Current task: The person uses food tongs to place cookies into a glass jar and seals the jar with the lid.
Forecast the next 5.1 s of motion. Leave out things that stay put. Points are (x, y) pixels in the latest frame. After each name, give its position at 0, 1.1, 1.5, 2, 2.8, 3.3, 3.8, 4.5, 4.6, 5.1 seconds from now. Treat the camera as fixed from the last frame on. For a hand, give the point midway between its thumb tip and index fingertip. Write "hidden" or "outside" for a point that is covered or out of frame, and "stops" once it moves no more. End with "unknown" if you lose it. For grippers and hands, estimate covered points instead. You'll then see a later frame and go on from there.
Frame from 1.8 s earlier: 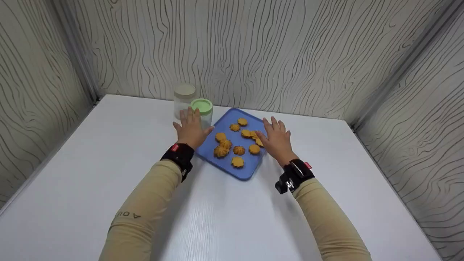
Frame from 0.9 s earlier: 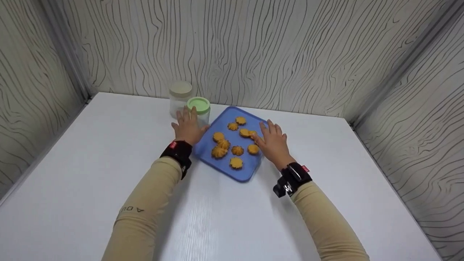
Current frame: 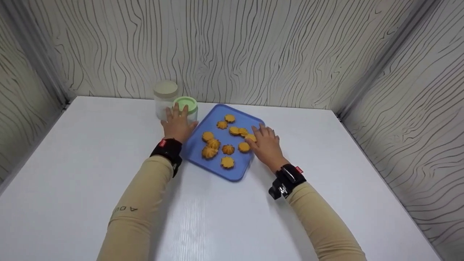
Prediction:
clear glass jar: (188, 116) (177, 129) (173, 135) (168, 140) (166, 144) (166, 145) (166, 146) stops
green jar lid: (186, 104) (175, 115) (170, 120) (166, 126) (163, 131) stops
left hand: (198, 120) (183, 130) (180, 135) (176, 140) (171, 140) stops
right hand: (255, 139) (252, 143) (250, 143) (245, 144) (228, 144) (209, 143) (196, 142) (184, 141) (182, 141) (170, 139)

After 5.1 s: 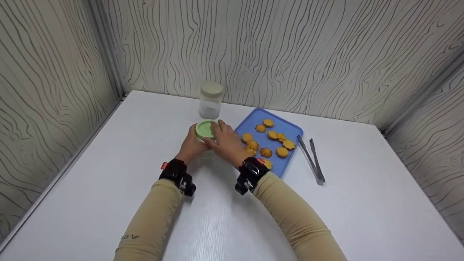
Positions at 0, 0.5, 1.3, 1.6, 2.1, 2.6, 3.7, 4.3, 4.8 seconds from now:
right hand: (214, 136) (208, 132) (205, 136) (205, 137) (202, 137) (203, 142) (202, 134) (203, 142) (198, 142)

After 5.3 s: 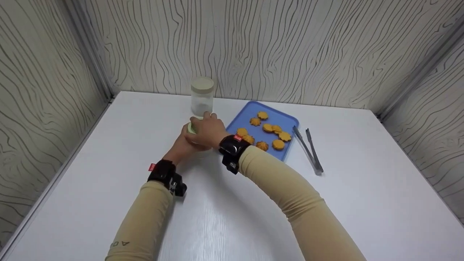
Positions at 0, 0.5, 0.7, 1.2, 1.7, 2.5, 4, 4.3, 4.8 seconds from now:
green jar lid: (198, 129) (198, 128) (198, 124) (224, 116) (246, 120) (250, 124) (289, 145) (292, 150) (294, 156)
right hand: (194, 133) (195, 136) (194, 131) (222, 122) (245, 125) (249, 130) (287, 151) (290, 156) (294, 163)

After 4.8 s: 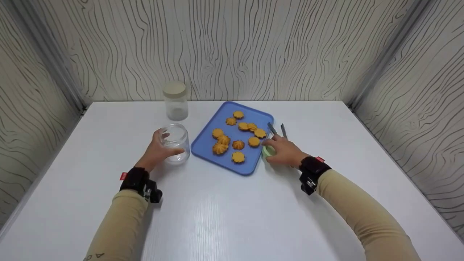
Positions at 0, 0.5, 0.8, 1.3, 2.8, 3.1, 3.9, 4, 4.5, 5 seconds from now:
metal food tongs: (281, 135) (281, 135) (281, 135) (281, 135) (284, 142) (285, 141) (278, 135) (276, 136) (271, 136) (268, 135)
right hand: (270, 158) (270, 161) (269, 161) (280, 149) (294, 156) (296, 155) (288, 147) (287, 146) (282, 147) (278, 148)

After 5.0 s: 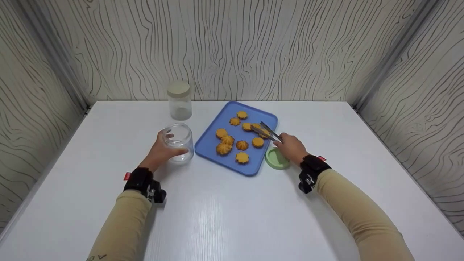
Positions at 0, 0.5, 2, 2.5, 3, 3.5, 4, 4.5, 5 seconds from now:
metal food tongs: (272, 136) (272, 135) (265, 129) (260, 131) (252, 130) (242, 131) (233, 132) (223, 132) (212, 131)
flower-shaped cookie: (256, 128) (257, 126) (246, 118) (241, 120) (234, 121) (223, 122) (212, 124) (202, 123) (191, 122)
right hand: (282, 149) (282, 149) (276, 144) (271, 146) (266, 143) (256, 145) (248, 145) (239, 146) (228, 145)

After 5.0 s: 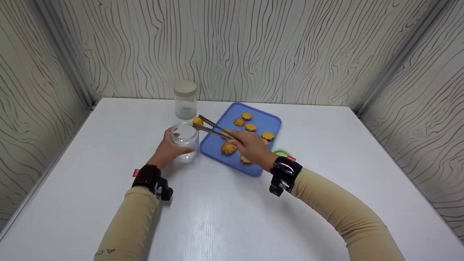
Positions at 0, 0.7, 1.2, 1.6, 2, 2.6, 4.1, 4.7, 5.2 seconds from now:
metal food tongs: (218, 130) (208, 130) (210, 130) (221, 130) (231, 133) (241, 141) (246, 151) (247, 149) (247, 144)
flower-shaped cookie: (198, 121) (188, 122) (184, 154) stops
flower-shaped cookie: (228, 149) (228, 149) (228, 149) (228, 149) (228, 149) (228, 149) (228, 148) (229, 143) (227, 134)
right hand: (234, 144) (224, 145) (226, 143) (235, 145) (246, 149) (255, 155) (257, 163) (257, 162) (260, 157)

